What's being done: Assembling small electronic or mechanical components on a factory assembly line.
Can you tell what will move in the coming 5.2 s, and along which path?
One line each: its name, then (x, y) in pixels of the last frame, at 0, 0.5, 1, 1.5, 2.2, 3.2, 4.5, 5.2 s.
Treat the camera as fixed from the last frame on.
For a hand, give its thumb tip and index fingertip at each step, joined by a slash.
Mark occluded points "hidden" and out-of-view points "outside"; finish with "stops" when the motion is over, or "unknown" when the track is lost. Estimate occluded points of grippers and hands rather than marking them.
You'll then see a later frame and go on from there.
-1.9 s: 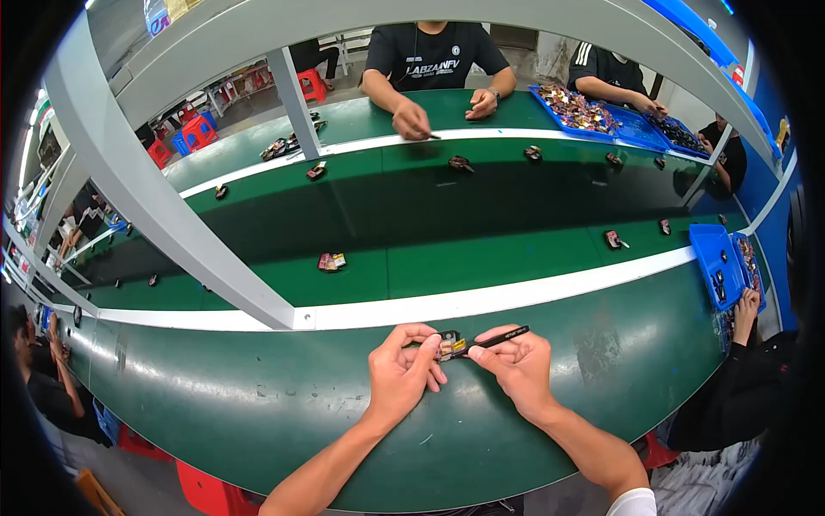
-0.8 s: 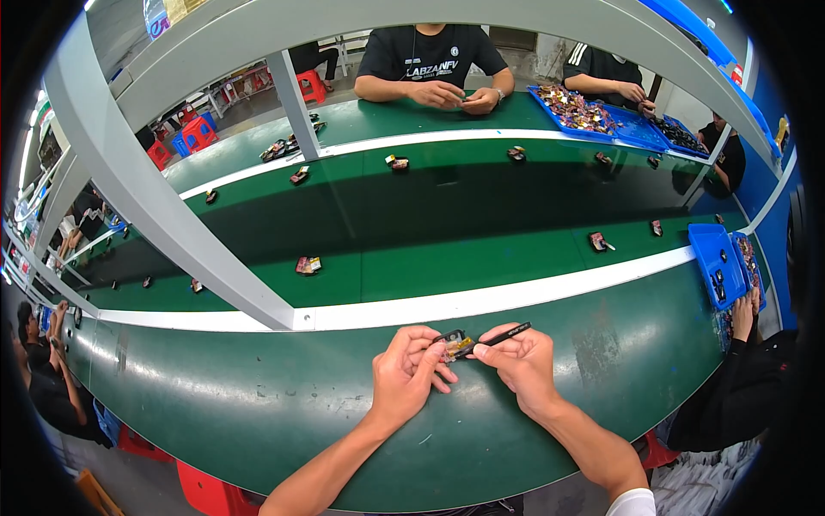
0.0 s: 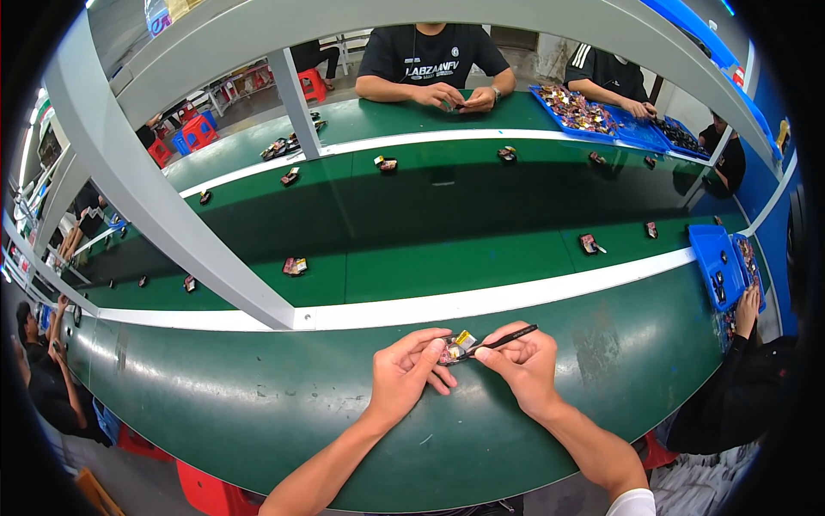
black tweezers: (498, 342) (495, 353) (494, 354) (492, 358) (496, 360) (521, 361) (520, 361) (525, 331)
small black casing with circuit board and battery: (455, 348) (453, 350) (452, 353) (452, 352) (457, 352) (482, 349) (484, 344) (398, 253)
left hand: (439, 343)/(445, 332) (438, 345)/(453, 333) (438, 347)/(451, 332) (437, 345)/(451, 335) (443, 345)/(456, 334) (470, 345)/(478, 331) (475, 339)/(479, 330) (386, 236)/(379, 234)
right hand: (481, 351)/(487, 340) (477, 359)/(486, 354) (476, 359)/(483, 352) (475, 362)/(483, 355) (478, 364)/(485, 358) (502, 364)/(510, 360) (505, 357)/(511, 357) (513, 333)/(522, 326)

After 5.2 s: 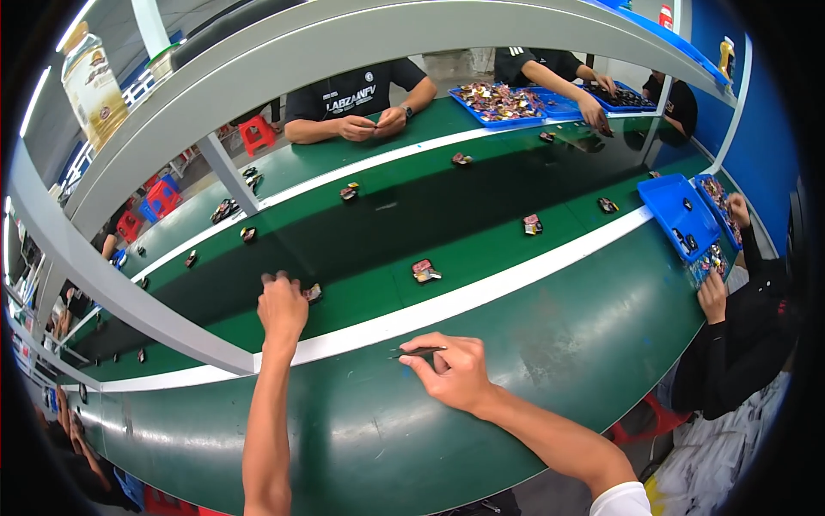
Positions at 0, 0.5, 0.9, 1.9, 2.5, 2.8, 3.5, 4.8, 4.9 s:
black tweezers: (418, 352) (416, 353) (434, 330) (440, 338) (442, 335) (445, 333) (447, 334) (443, 343) (443, 343)
small black casing with circuit board and battery: (311, 294) (293, 303) stops
small black casing with circuit board and battery: (423, 271) (416, 278) (386, 316) (392, 343) (394, 343) (399, 341) (401, 339) (408, 346) (408, 346)
left hand: (298, 280)/(295, 279) (409, 264)/(406, 266) (379, 308)/(380, 310) (392, 342)/(393, 337) (393, 345)/(390, 334) (392, 343)/(390, 334) (391, 341)/(390, 334) (393, 341)/(403, 332) (393, 341)/(403, 331)
right hand: (407, 355)/(412, 348) (406, 357)/(411, 349) (421, 337)/(429, 330) (425, 345)/(432, 336) (428, 346)/(431, 337) (431, 342)/(435, 331) (429, 342)/(435, 333) (427, 349)/(433, 342) (427, 349)/(433, 342)

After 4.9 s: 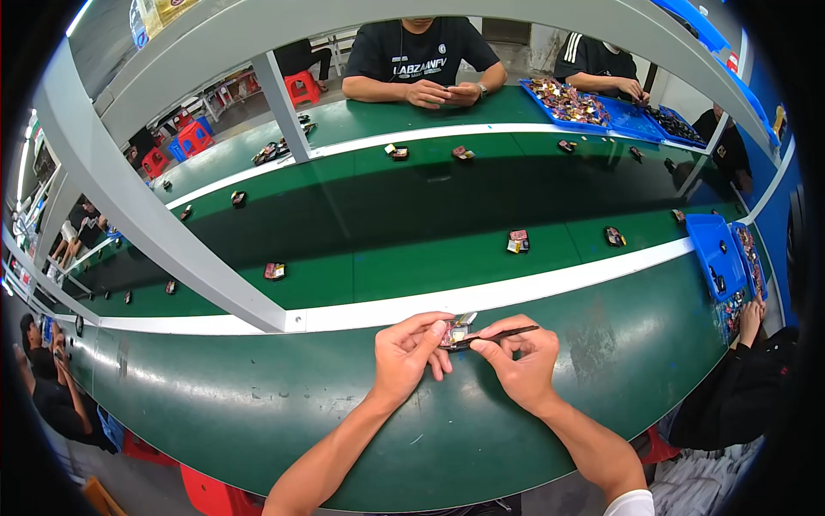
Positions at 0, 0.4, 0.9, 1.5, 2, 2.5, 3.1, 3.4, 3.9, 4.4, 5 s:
black tweezers: (495, 337) (493, 337) (492, 340) (490, 349) (494, 332) (478, 346) (486, 335) (504, 320) (498, 329) (504, 325) (510, 318)
small black casing with circuit board and battery: (455, 333) (452, 332) (452, 332) (458, 329) (386, 260) (335, 266) stops
small black casing with circuit board and battery: (518, 241) (518, 241) (518, 241) (518, 241) (518, 241) (483, 247) (471, 273) (459, 339) (454, 334) (462, 333) (455, 323)
left hand: (442, 326)/(453, 316) (438, 323)/(450, 316) (439, 323)/(449, 313) (448, 328)/(453, 313) (372, 257)/(373, 254) (461, 229)/(457, 225) (442, 253)/(436, 258) (436, 321)/(439, 318) (445, 324)/(444, 318) (457, 322)/(457, 317) (444, 313)/(446, 311)
right hand: (477, 340)/(484, 333) (475, 340)/(481, 334) (474, 342)/(481, 337) (473, 348)/(475, 349) (481, 332)/(490, 328) (467, 347)/(472, 342) (473, 340)/(482, 334) (486, 329)/(493, 316) (484, 336)/(492, 326) (488, 332)/(495, 323) (494, 327)/(500, 315)

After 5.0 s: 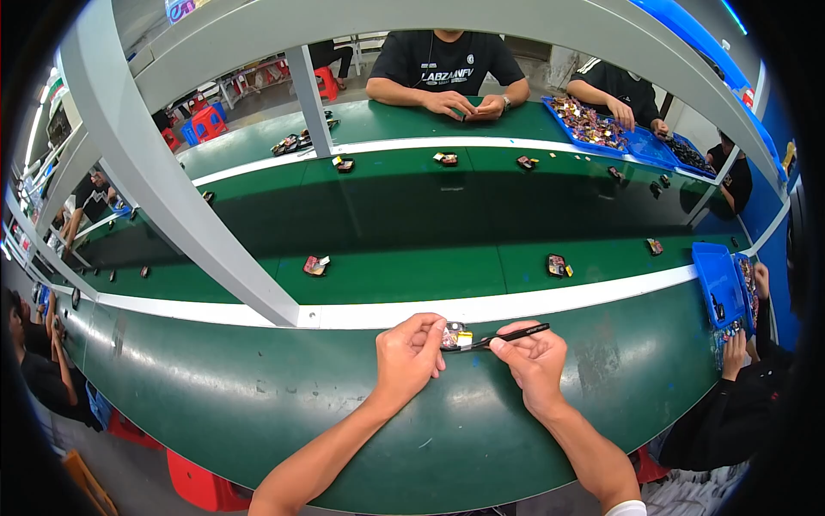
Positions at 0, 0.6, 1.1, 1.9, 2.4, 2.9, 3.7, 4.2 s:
small black casing with circuit board and battery: (455, 337) (461, 334) (467, 335) (469, 336) (472, 335) (471, 335) (460, 342) (453, 335)
right hand: (494, 344)/(501, 332) (493, 343)/(499, 334) (492, 341)/(501, 331) (495, 338)/(497, 332) (497, 340)/(499, 333) (493, 342)/(497, 334) (483, 356)/(490, 347) (501, 344)/(509, 334)

